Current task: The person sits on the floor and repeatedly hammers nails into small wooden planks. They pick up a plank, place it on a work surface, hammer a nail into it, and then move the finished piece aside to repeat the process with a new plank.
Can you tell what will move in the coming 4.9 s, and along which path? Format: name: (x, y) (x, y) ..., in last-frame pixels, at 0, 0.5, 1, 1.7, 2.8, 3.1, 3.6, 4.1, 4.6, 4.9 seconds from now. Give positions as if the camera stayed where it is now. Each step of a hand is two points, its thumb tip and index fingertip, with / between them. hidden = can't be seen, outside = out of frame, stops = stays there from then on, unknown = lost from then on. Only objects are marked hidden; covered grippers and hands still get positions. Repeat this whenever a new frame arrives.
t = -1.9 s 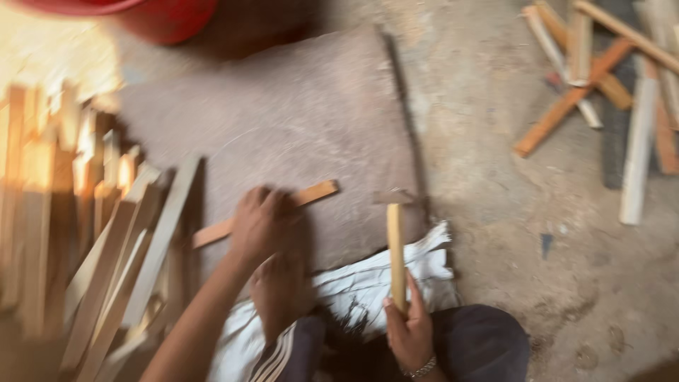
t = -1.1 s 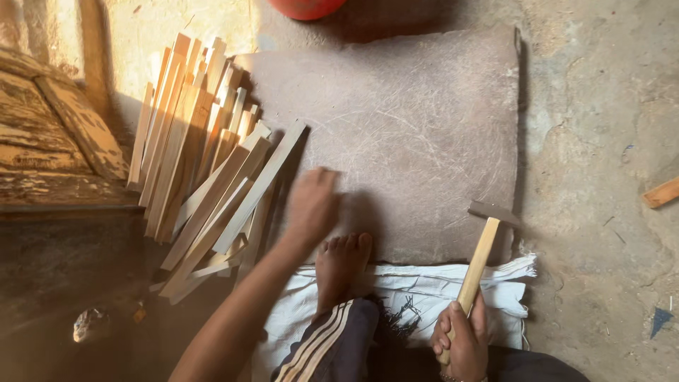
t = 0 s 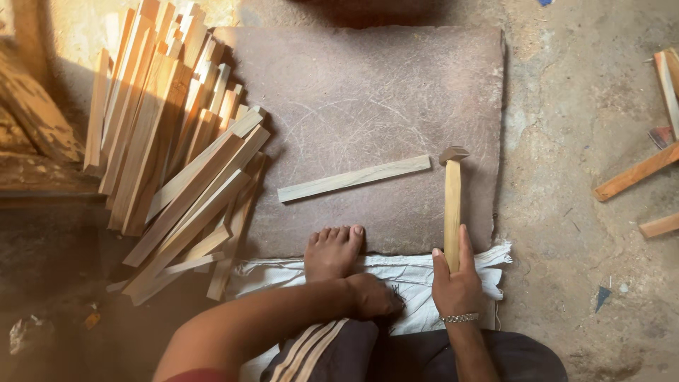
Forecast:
hammer with wooden handle: (453, 207) (448, 240) (446, 235) (444, 236) (432, 219) (440, 237) (484, 263) (458, 244) (466, 240) (461, 237)
pale grey wooden plank: (354, 178) (354, 178) (354, 178) (379, 174) (360, 176) (366, 177) (413, 169) (374, 172) (391, 171) (382, 177)
left hand: (386, 314)/(388, 313) (391, 320)/(388, 309) (395, 182)/(399, 174) (406, 169)/(403, 170) (402, 176)/(404, 136) (392, 175)/(398, 136) (423, 178)/(422, 160) (314, 143)/(300, 137) (310, 189)/(308, 193) (348, 220)/(347, 219)
right hand: (435, 254)/(464, 231) (431, 287)/(456, 262) (426, 283)/(450, 259) (425, 283)/(448, 259) (426, 275)/(446, 250) (428, 275)/(446, 259) (458, 302)/(493, 285) (438, 289)/(466, 269) (443, 282)/(475, 263) (440, 280)/(471, 260)

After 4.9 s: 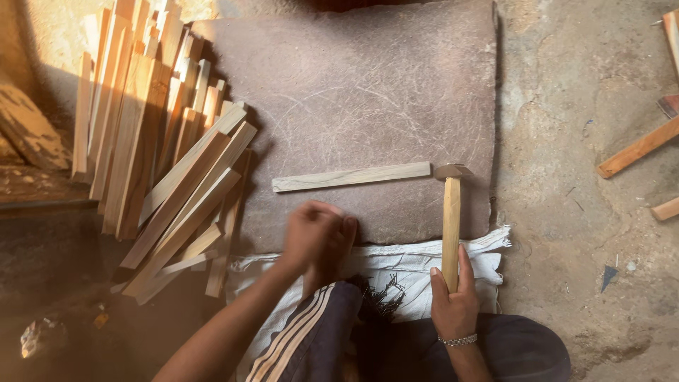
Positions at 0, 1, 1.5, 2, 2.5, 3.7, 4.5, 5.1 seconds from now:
hammer with wooden handle: (451, 223) (436, 235) (431, 230) (437, 229) (432, 223) (440, 235) (454, 226) (445, 228)
pale grey wooden plank: (351, 177) (351, 177) (351, 177) (341, 171) (327, 171) (327, 173) hidden hidden
golden-tan wooden plank: hidden hidden hidden hidden hidden hidden (178, 235) (200, 201)
left hand: (335, 217)/(334, 217) (383, 246)/(380, 243) (372, 188)/(377, 185) (386, 164)/(389, 162) (389, 167)/(393, 158) (347, 189)/(349, 153) (354, 160)/(363, 139) (227, 192)/(208, 182)
right hand: (433, 268)/(463, 245) (425, 282)/(450, 253) (418, 275)/(443, 247) (422, 278)/(443, 252) (424, 277)/(450, 247) (421, 280)/(445, 259) (438, 267)/(445, 244) (429, 266)/(438, 240)

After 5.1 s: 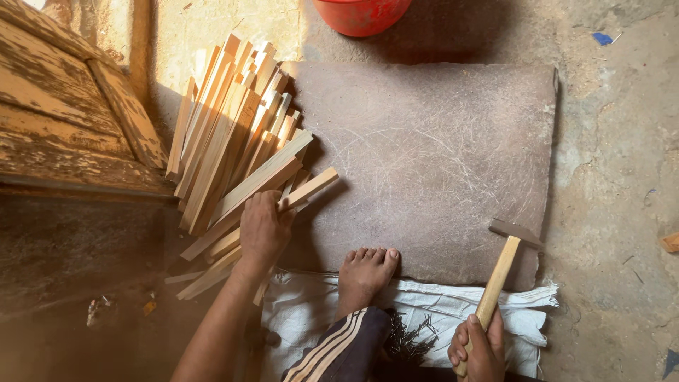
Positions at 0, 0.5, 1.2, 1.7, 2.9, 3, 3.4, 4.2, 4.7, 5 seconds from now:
hammer with wooden handle: (495, 281) (495, 281) (486, 261) (486, 254) (491, 278) (490, 278) (492, 276) (506, 249) (490, 278) (502, 278)
golden-tan wooden plank: (274, 213) (389, 206) (387, 194) (387, 194) (384, 192) (382, 192) (379, 191) (375, 192) (373, 198) (444, 176)
left hand: (293, 210)/(279, 198) (404, 213)/(410, 211) (420, 311)/(428, 312) (421, 347)/(423, 347) (447, 194)/(449, 191) (445, 193)/(447, 191) (445, 192)/(449, 192) (443, 202)/(444, 160) (439, 204)/(447, 178) (486, 182)/(480, 165)
right hand: (474, 317)/(486, 293) (473, 316)/(490, 292) (465, 307)/(500, 288) (464, 302)/(500, 281) (465, 321)/(492, 298) (465, 322)/(493, 301) (466, 322)/(495, 301) (482, 311)/(516, 294) (467, 325)/(502, 305) (474, 323)/(510, 306)

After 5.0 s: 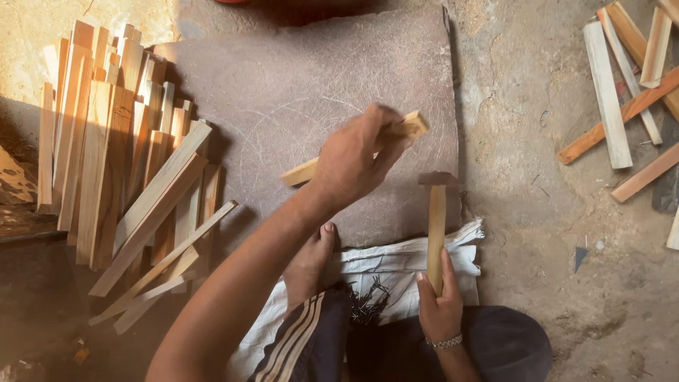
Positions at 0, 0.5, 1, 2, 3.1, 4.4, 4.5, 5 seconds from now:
hammer with wooden handle: (436, 228) (436, 224) (404, 202) (426, 225) (422, 226) (438, 219) (410, 216) (429, 237)
golden-tan wooden plank: (354, 150) (319, 164) (300, 168) (300, 168) (292, 166) (297, 166) (298, 169) (306, 157)
left hand: (399, 144)/(390, 128) (253, 165)/(231, 154) (375, 328)/(378, 322) (373, 248)/(371, 250) (362, 148)/(364, 147) (359, 156)/(352, 116) (358, 155)/(354, 116) (333, 168)/(336, 145)
right hand: (420, 276)/(447, 251) (420, 270)/(446, 244) (399, 252)/(419, 223) (416, 274)/(439, 246) (411, 275)/(435, 249) (413, 260)/(441, 248) (401, 250)/(420, 231) (417, 287)/(436, 262)

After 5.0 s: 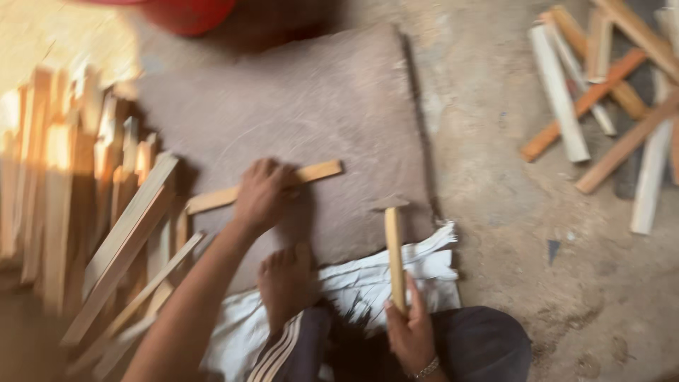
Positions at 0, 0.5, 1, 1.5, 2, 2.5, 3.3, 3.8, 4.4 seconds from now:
hammer with wooden handle: (395, 250) (361, 257) (387, 262) (390, 264) (394, 264) (363, 238) (390, 257) (390, 260) (395, 262)
golden-tan wooden plank: (265, 186) (519, 101) (507, 88) (494, 75) stops
orange and cream wooden plank: (139, 300) (139, 300) (122, 323) (264, 216) (268, 210) (253, 212) stops
left hand: (295, 194)/(296, 170) (462, 130)/(445, 90) (179, 292)/(155, 276) (295, 216)/(299, 205) (277, 224)/(278, 203) (350, 331)/(355, 329) (326, 248)/(335, 238) (325, 190)/(324, 188) (323, 189)/(326, 187)
right hand: (388, 301)/(404, 274) (353, 312)/(345, 294) (378, 299)/(362, 285) (383, 298)/(370, 285) (389, 293)/(378, 276) (351, 279)/(365, 260) (374, 294)/(378, 280) (374, 297)/(378, 279) (403, 287)/(386, 269)

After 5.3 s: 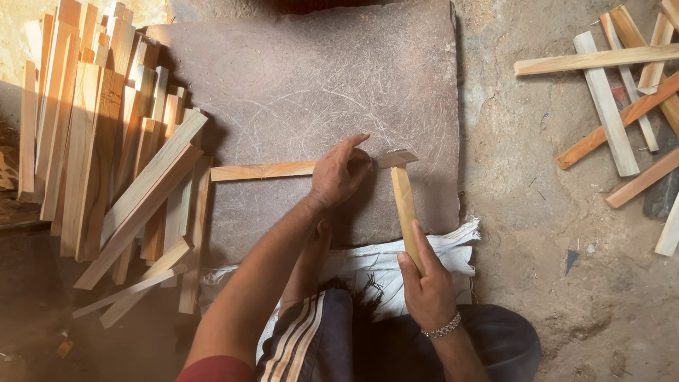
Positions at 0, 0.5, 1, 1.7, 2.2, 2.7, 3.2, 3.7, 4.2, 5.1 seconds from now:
hammer with wooden handle: (406, 212) (403, 204) (410, 216) (420, 209) (414, 209) (417, 233) (406, 226) (408, 233) (409, 234) (398, 216)
orange and cream wooden plank: (292, 169) (290, 168) (292, 170) (320, 121) (298, 170) (298, 170) (298, 170) (298, 170) (290, 170) (279, 173)
left hand: (368, 165)/(366, 134) (368, 166)/(362, 125) (356, 163)/(365, 125) (258, 112)/(233, 93) (355, 292)/(361, 280) (364, 300)/(365, 297) (349, 198)/(353, 188) (359, 162)/(359, 161) (355, 155)/(356, 155) (360, 165)/(349, 129)
right hand: (402, 254)/(419, 222) (402, 249)/(417, 220) (402, 252)/(421, 225) (408, 245)/(427, 221) (400, 244)/(420, 216) (403, 267)/(423, 240) (394, 262)/(413, 234) (396, 267)/(416, 239) (394, 268)/(416, 239) (383, 244)/(404, 217)

